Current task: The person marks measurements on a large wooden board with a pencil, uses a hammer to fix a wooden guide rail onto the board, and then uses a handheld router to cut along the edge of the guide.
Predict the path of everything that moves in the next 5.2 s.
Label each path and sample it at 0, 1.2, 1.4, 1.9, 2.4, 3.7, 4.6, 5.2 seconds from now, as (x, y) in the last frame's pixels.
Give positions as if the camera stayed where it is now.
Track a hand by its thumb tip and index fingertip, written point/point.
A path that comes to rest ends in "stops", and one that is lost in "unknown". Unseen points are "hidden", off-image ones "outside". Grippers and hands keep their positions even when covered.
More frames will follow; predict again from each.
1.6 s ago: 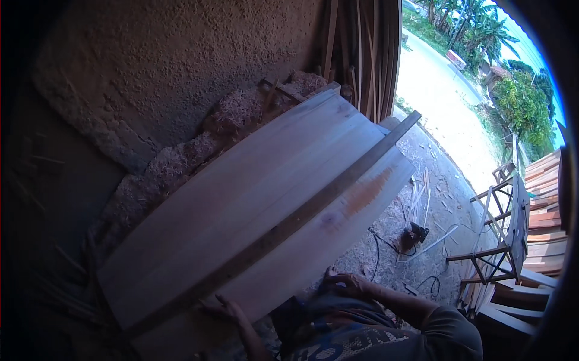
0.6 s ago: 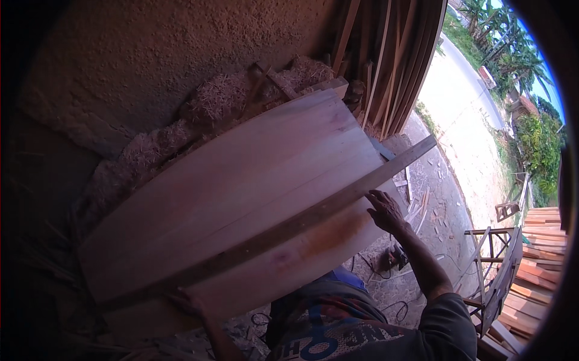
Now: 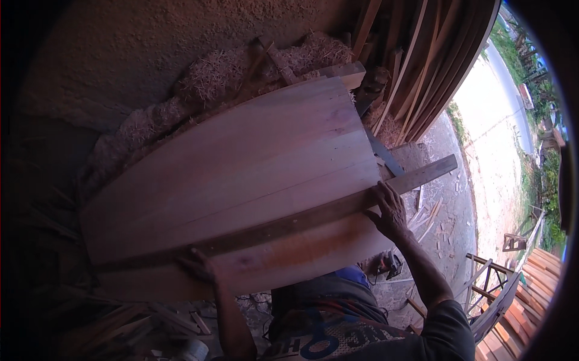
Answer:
long wooden guide rail: (262, 233) (226, 239) (222, 239) (253, 232) (261, 233) (258, 226) (253, 228) (264, 224)
right hand: (368, 214)/(374, 191) (374, 266)/(374, 259) (375, 265)/(377, 261) (374, 269)/(369, 265) (378, 201)/(379, 175) (377, 196)/(378, 178) (410, 177)/(396, 158) (358, 205)/(356, 182)

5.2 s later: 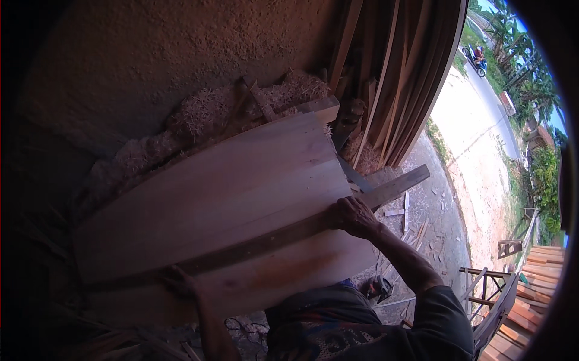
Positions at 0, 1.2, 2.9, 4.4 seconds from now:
long wooden guide rail: (248, 250) (230, 254) (159, 275) (204, 270)
left hand: (174, 267)/(160, 277) (176, 265)/(160, 279) (144, 268)/(139, 289) (138, 282)/(142, 290)
right hand: (335, 229)/(332, 207) (364, 213)/(361, 192) (371, 209)/(367, 189) (360, 211)/(355, 193)

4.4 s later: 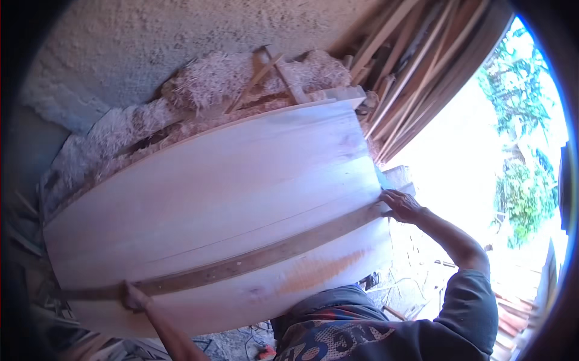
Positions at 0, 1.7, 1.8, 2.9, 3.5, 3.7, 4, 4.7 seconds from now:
long wooden guide rail: (217, 272) (166, 222) (166, 222) (166, 222) (166, 222) (166, 222) (166, 222) (183, 259)
green-handled hammer: hidden hidden hidden hidden (93, 312) (107, 338) (97, 357) (96, 261)
left hand: (125, 277)/(129, 286) (139, 285)/(130, 294) (137, 292)/(128, 300) (77, 291)/(78, 286) (96, 325)/(99, 326) (107, 346)/(111, 348) outside (82, 274)/(82, 290)
right hand: (386, 218)/(384, 200) (288, 261)/(277, 241) (275, 266)/(262, 249) (75, 299)/(69, 294) (79, 296)/(73, 290) (78, 295)/(74, 290) (76, 318)/(76, 314) (99, 275)/(100, 266)

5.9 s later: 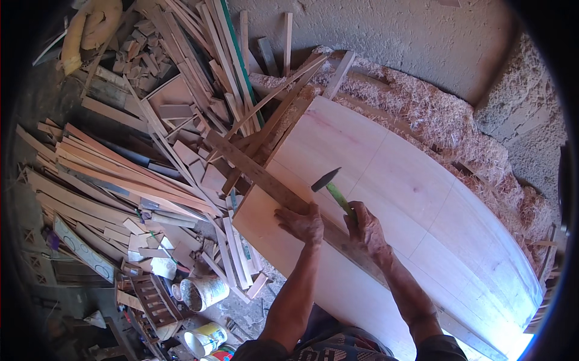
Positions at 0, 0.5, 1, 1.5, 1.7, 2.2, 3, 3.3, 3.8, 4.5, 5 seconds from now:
long wooden guide rail: (356, 255) (355, 255) (361, 250) (356, 252) (361, 252) (408, 285) (463, 329) (467, 339) stops
green-handled hammer: (338, 197) (315, 190) (285, 185) (275, 187) (284, 182) (400, 299) outside outside hidden hidden hidden
left hand: (309, 204)/(282, 205) (310, 205)/(283, 207) (323, 202)/(291, 201) (318, 204)/(288, 202) (317, 197)/(291, 193) (307, 196)/(288, 190) (475, 346)/(487, 332) (474, 352)/(485, 339) stops
right hand: (348, 218)/(351, 207) (332, 209)/(331, 198) (314, 203)/(298, 181) (302, 203)/(289, 182) (303, 203)/(293, 181) (380, 304)/(398, 291) outside outside outside unknown

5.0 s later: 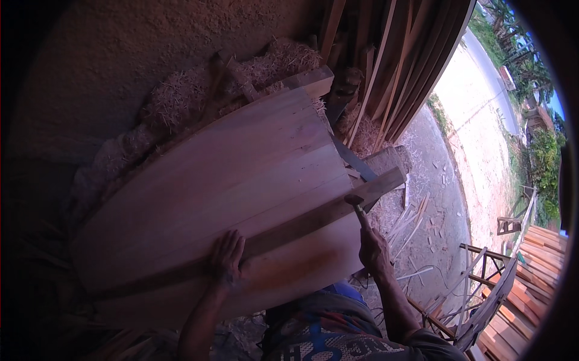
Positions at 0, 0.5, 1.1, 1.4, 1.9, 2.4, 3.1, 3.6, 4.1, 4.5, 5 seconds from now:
long wooden guide rail: (210, 264) (196, 264) (149, 279) (139, 283) (136, 292) (136, 292) (136, 292) (136, 292) hidden hidden hidden
green-handled hammer: (361, 215) (349, 207) (152, 288) (139, 287) (165, 298) (188, 290) (195, 321) hidden hidden hidden hidden
left hand: (251, 260)/(241, 238) (255, 252)/(246, 228) (153, 283)/(141, 279) (155, 285)/(141, 280) (159, 288)/(145, 285) (322, 328)/(325, 323) (328, 312)/(328, 312) (333, 311)/(333, 308) (320, 316)/(322, 311) (329, 326)/(327, 322) (331, 320)/(338, 328)
right hand: (368, 235)/(366, 213) (352, 227)/(349, 202) (182, 280)/(163, 275) (164, 281)/(149, 275) (181, 292)/(167, 287) (198, 279)/(184, 283) (222, 324)/(212, 329) (244, 318)/(244, 314) (279, 330)/(279, 328) (320, 333)/(320, 332) (327, 326)/(327, 326)

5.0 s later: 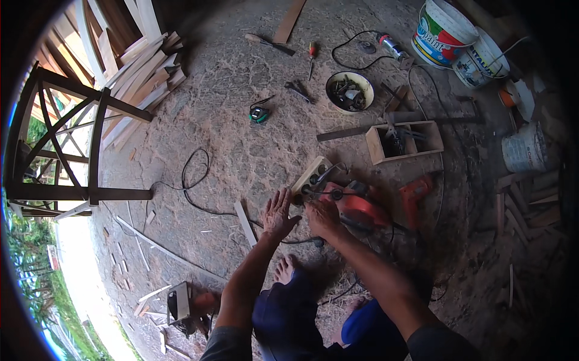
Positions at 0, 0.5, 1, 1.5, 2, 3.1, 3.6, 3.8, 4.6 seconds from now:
beige power strip: (310, 179) (311, 175) (312, 174) (317, 169) (317, 168) (316, 169) (314, 168) (306, 174) (175, 225)
red electric planer: (355, 207) (355, 207) (355, 207) (355, 207) (355, 207) (355, 207) (351, 202) (347, 200) (374, 188)
black plug with cord: (306, 196) (300, 196) (400, 142) hidden hidden hidden hidden hidden hidden
black plug with cord: (314, 180) (314, 180) (314, 180) (318, 172) (346, 126) (322, 137) (357, 131) stops
left hand: (298, 218)/(287, 189) (298, 200)/(289, 182) (304, 199)/(291, 183) (311, 188)/(304, 173) (311, 188)/(305, 174) (309, 190)/(303, 176) (305, 190)/(298, 175) (292, 194)/(287, 178) (159, 247)/(156, 229)
right hand: (310, 213)/(310, 211) (303, 206)/(307, 207) (393, 173)/(394, 173) (326, 186)/(330, 181) (345, 147)/(348, 145) (350, 161)/(355, 157) (362, 215)/(369, 198) (362, 209)/(365, 194) (380, 200)/(390, 182)

